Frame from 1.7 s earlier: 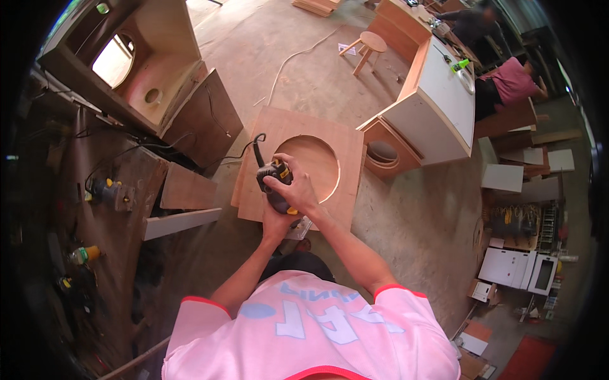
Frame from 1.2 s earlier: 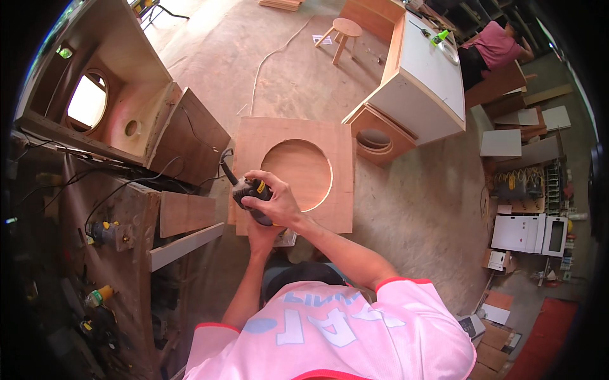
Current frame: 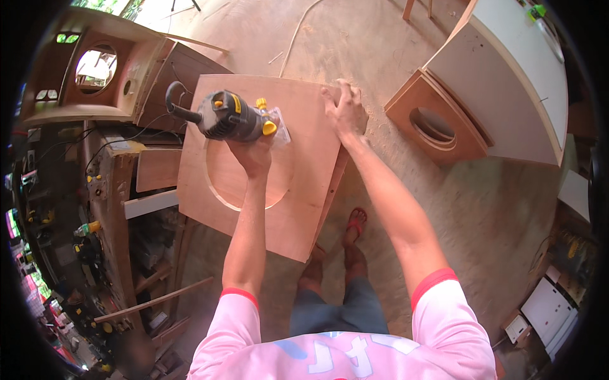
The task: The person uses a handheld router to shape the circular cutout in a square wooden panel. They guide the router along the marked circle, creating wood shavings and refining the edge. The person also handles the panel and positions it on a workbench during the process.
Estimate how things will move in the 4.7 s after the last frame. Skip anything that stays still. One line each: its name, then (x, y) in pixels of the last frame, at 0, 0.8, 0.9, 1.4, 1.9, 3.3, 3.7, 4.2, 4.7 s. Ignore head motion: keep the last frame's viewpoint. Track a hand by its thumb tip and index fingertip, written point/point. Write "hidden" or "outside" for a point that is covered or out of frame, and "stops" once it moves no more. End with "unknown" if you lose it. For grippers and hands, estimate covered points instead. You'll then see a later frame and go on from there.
grey and yellow trim router with small clear base: (236, 119) (239, 105) (240, 106) (251, 109) (265, 126) (265, 211) (248, 217) (229, 209) (202, 189)
square plywood panel with circular cutout: (255, 163) (252, 162) (252, 162) (252, 163) (252, 161) (267, 152) (270, 153) (275, 153) (278, 154)
left hand: (277, 122)/(241, 110) (278, 100)/(247, 96) (279, 100)/(248, 96) (289, 108)/(258, 103) (307, 131)/(276, 117) (283, 217)/(268, 200) (266, 219)/(253, 204) (249, 215)/(237, 202) (228, 195)/(213, 182)
right hand: (327, 90)/(340, 88) (318, 92)/(337, 91) (314, 93)/(338, 90) (309, 93)/(341, 87) (314, 87)/(343, 81) (315, 88)/(354, 77) (317, 88)/(356, 76) (322, 89)/(360, 77) (323, 91)/(363, 77)

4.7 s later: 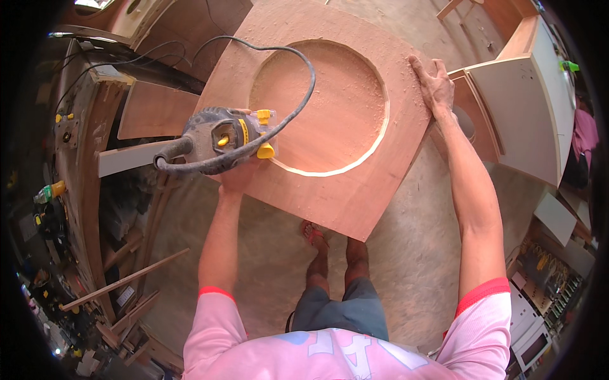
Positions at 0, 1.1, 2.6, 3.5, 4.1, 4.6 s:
grey and yellow trim router with small clear base: (225, 139) (218, 62) (295, 11) (349, 29) (379, 66) (399, 109)
left hand: (261, 150)/(242, 130) (263, 76)/(239, 56) (337, 38)/(307, 8) (382, 58)/(366, 38) (404, 96)/(376, 60) (410, 132)/(382, 90)
right hand: (408, 60)/(434, 61) (407, 62)/(431, 64) (402, 61)/(424, 64) stops

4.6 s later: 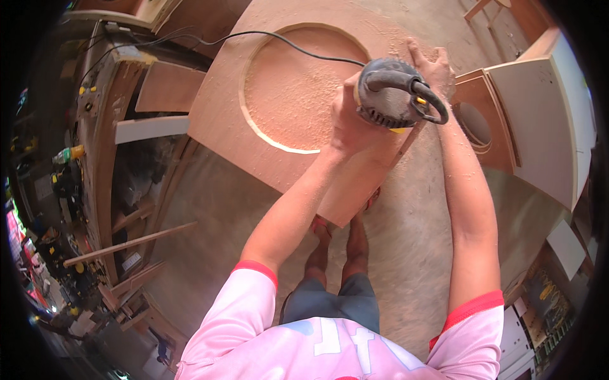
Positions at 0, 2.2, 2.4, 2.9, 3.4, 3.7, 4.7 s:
grey and yellow trim router with small clear base: (389, 94) (216, 110) (215, 97) (217, 76) (229, 81) (233, 92) (243, 73)
square plywood panel with circular cutout: (306, 97) (319, 100) (319, 99) (316, 98) (299, 88) stops
left hand: (402, 119)/(370, 73) (258, 121)/(228, 93) (257, 110)/(226, 83) (260, 90)/(233, 63) (262, 94)/(241, 70) (265, 91)/(245, 69) (270, 88)/(248, 63)
right hand: (406, 41)/(434, 52) (412, 47)/(443, 55) (412, 49)/(443, 56) (414, 48)/(443, 50) (279, 47)/(291, 52) (100, 58)/(119, 46) (399, 22)/(423, 26)

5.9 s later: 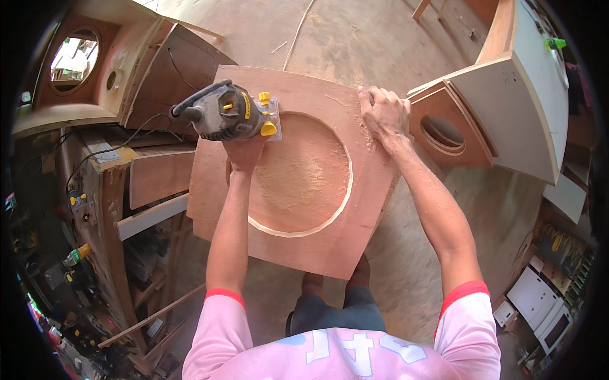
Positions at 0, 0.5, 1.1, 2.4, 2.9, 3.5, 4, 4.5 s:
grey and yellow trim router with small clear base: (233, 114) (256, 99) (294, 104) (348, 166) (359, 210) (333, 250) (294, 250) (250, 245)
square plywood panel with circular cutout: (290, 173) (292, 175) (293, 177) (293, 182) (291, 184) stops
left hand: (274, 123)/(244, 102) (300, 116)/(271, 94) (332, 122)/(311, 103) (367, 180)/(346, 156) (363, 208)/(342, 190) (337, 238)/(320, 225) (289, 236)/(283, 221) (254, 220)/(257, 214)
right hand: (361, 90)/(369, 97) (358, 89)/(366, 99) (358, 89)/(365, 100) (354, 85)/(364, 94) (357, 82)/(367, 89) (360, 79)/(374, 91) (363, 77)/(378, 91) (367, 78)/(381, 92)

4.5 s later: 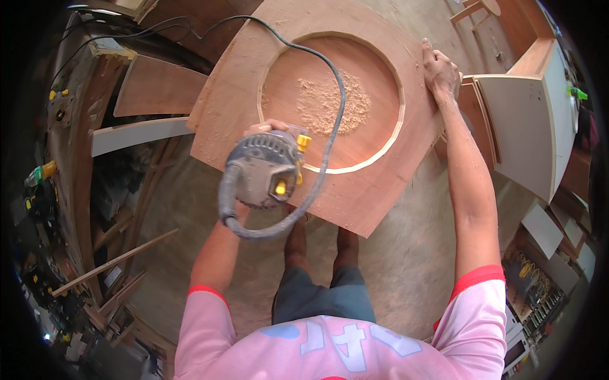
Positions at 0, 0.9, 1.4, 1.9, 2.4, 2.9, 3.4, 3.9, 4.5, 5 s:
grey and yellow trim router with small clear base: (265, 169) (228, 89) (240, 50) (283, 11) (321, 3) (346, 10) (381, 30) (392, 71) (419, 78) (381, 59)
square plywood panel with circular cutout: (328, 108) (328, 109) (323, 109) (319, 109) (314, 108) (310, 109) (309, 109) (307, 105) (332, 103) (332, 103)
left hand: (281, 136)/(285, 132) (251, 101)/(246, 84) (270, 84)/(254, 63) (314, 46)/(293, 17) (340, 40)/(318, 9) (362, 49)/(345, 19) (391, 65)/(376, 37) (402, 99)/(389, 68) (420, 107)/(395, 70) (380, 107)/(317, 35)
right hand: (424, 41)/(428, 61) (422, 42)/(425, 63) (420, 44)/(423, 65) (418, 44)/(419, 63) (415, 45)/(416, 61) (412, 44)/(414, 60) (412, 43)/(413, 59) (408, 41)/(410, 57) (469, 67)/(444, 48) outside

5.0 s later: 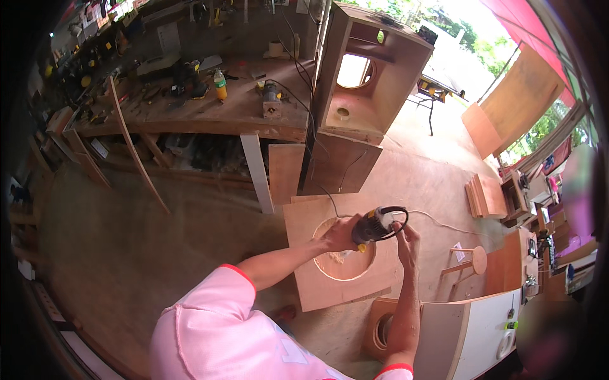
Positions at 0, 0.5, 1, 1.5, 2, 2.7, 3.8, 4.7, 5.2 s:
grey and yellow trim router with small clear base: (372, 228) (256, 128) (235, 104) (232, 104) (239, 100) stops
grey and yellow trim router with wide base plate: (272, 99) (272, 99) (272, 99) (272, 99) (272, 99) (279, 111) (326, 199) (288, 212) (258, 171)
left hand: (362, 248)/(365, 217) (256, 157)/(253, 134) (236, 121)/(236, 117) (236, 115)/(234, 117) (245, 112)/(238, 107) (290, 110)/(284, 116) (331, 201)/(333, 210) (290, 215)/(290, 212) (251, 161)/(263, 172)
right hand: (394, 224)/(392, 222) (372, 341)/(371, 344) (304, 332)/(304, 336) (290, 325)/(290, 329) (287, 319)/(288, 323) (270, 334)/(269, 335) (355, 214)/(360, 213) (313, 214)/(326, 210) (296, 276)/(316, 260)

